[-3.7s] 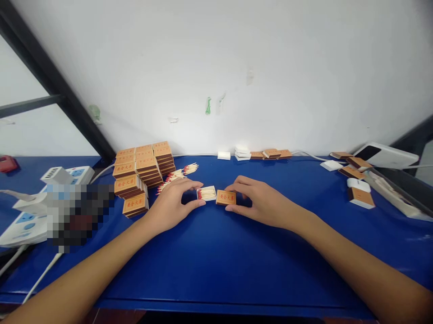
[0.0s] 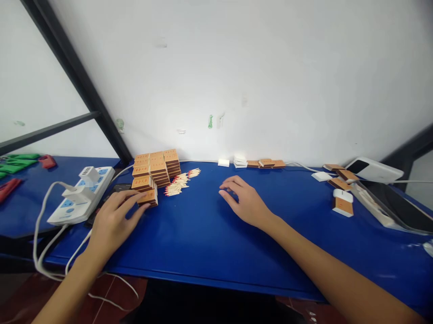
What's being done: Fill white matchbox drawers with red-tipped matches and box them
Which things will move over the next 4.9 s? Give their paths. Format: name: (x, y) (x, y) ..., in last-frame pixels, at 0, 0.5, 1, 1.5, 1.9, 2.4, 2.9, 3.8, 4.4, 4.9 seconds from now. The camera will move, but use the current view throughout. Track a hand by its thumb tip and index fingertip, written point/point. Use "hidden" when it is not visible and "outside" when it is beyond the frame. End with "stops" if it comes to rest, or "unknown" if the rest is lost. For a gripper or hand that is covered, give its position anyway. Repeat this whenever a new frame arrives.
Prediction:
white matchbox drawer: (224, 163) (220, 162) (214, 170) (201, 195) (207, 201) (211, 201) (209, 197) stops
small bunch of red-tipped matches: (194, 173) (194, 173) (194, 173) (192, 173) (199, 175) (217, 183) stops
left hand: (147, 206)/(149, 196) (211, 204)/(214, 195) (202, 197)/(202, 185) (204, 204)/(200, 198) (207, 208)/(207, 201) (207, 207)/(207, 196) (206, 203)/(208, 195) stops
right hand: (223, 191)/(221, 191) (222, 165)/(223, 166) (217, 175)/(216, 177) (195, 176)/(194, 169) (200, 177)/(201, 176) (221, 186)/(222, 186) (229, 188)/(230, 188) (226, 190)/(228, 192) (217, 195)/(218, 196) (226, 189)/(228, 192)

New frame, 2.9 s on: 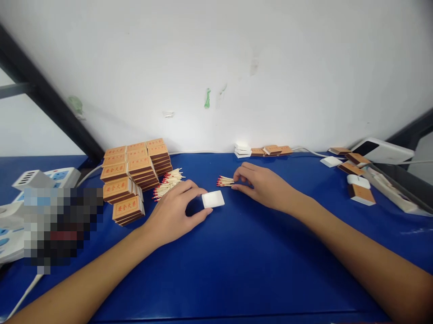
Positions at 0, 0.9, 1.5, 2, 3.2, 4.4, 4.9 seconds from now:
right hand: (235, 184)/(236, 183) (232, 186)/(234, 188) (223, 195)/(224, 195) (232, 184)/(234, 187) (231, 184)/(233, 187) (215, 200)/(219, 201) (230, 182)/(228, 183)

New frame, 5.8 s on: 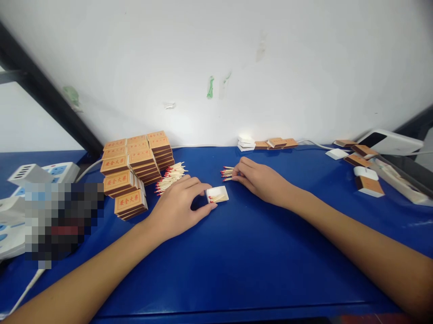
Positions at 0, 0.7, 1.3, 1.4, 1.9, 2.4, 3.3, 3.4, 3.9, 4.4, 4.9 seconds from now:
right hand: (235, 176)/(236, 179) (236, 175)/(235, 175) (235, 176)/(236, 179) (233, 179)/(233, 181) (221, 197)/(221, 197) (229, 184)/(226, 185) (234, 173)/(230, 173) (233, 173)/(230, 173) (233, 172)/(228, 171) (232, 172)/(235, 175) (224, 190)/(225, 191)

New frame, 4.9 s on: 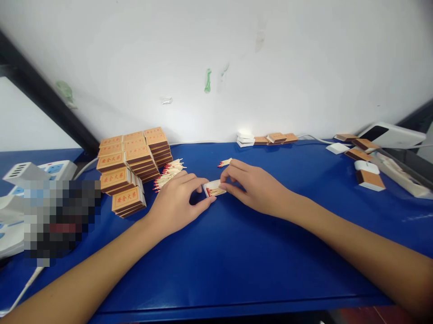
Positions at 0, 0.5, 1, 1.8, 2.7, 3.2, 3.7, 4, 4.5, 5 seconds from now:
right hand: (223, 186)/(224, 187) (225, 185)/(228, 190) (232, 168)/(224, 165) (231, 169)/(232, 173) (221, 184)/(222, 188) (232, 165)/(228, 165) (230, 167)/(231, 171) (221, 186)/(221, 192) (233, 165)/(226, 164) (231, 165)/(229, 165)

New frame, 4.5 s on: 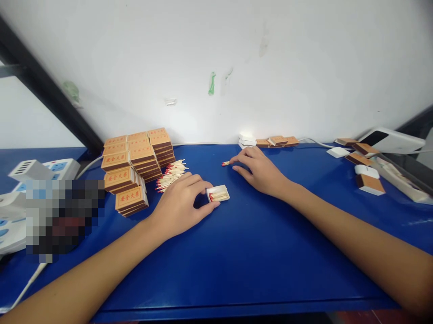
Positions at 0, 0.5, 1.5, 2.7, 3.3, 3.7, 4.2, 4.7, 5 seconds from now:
right hand: (236, 166)/(228, 165) (233, 166)/(232, 166) (230, 170)/(230, 174) (222, 186)/(222, 189) (237, 167)/(237, 167) (236, 168)/(235, 168) (237, 167)/(238, 170) (237, 167)/(236, 171) (222, 184)/(222, 190)

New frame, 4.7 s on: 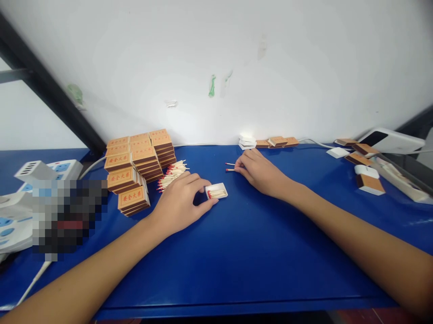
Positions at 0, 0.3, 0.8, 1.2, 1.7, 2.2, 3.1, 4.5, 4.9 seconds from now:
white matchbox drawer: (216, 191) (217, 191) (216, 193) (213, 183) (180, 147) (179, 145) (197, 161) (219, 193) (220, 196)
large pile of red-tipped matches: (173, 174) (173, 174) (173, 174) (173, 174) (170, 188) (172, 186) (218, 177) (227, 173) (227, 173)
left hand: (215, 198)/(212, 190) (217, 198)/(212, 191) (217, 199)/(212, 194) (212, 189)/(207, 183) (179, 154)/(173, 149) (177, 153)/(171, 147) (197, 169)/(192, 161) (219, 201)/(216, 191) (219, 203)/(217, 192)
right hand: (237, 168)/(237, 172) (222, 184)/(223, 190) (218, 191)/(218, 194) (224, 174)/(224, 178) (173, 193)/(169, 182) (156, 191)/(158, 163) (212, 184)/(211, 175) (245, 179)/(248, 185) (248, 182)/(253, 187)

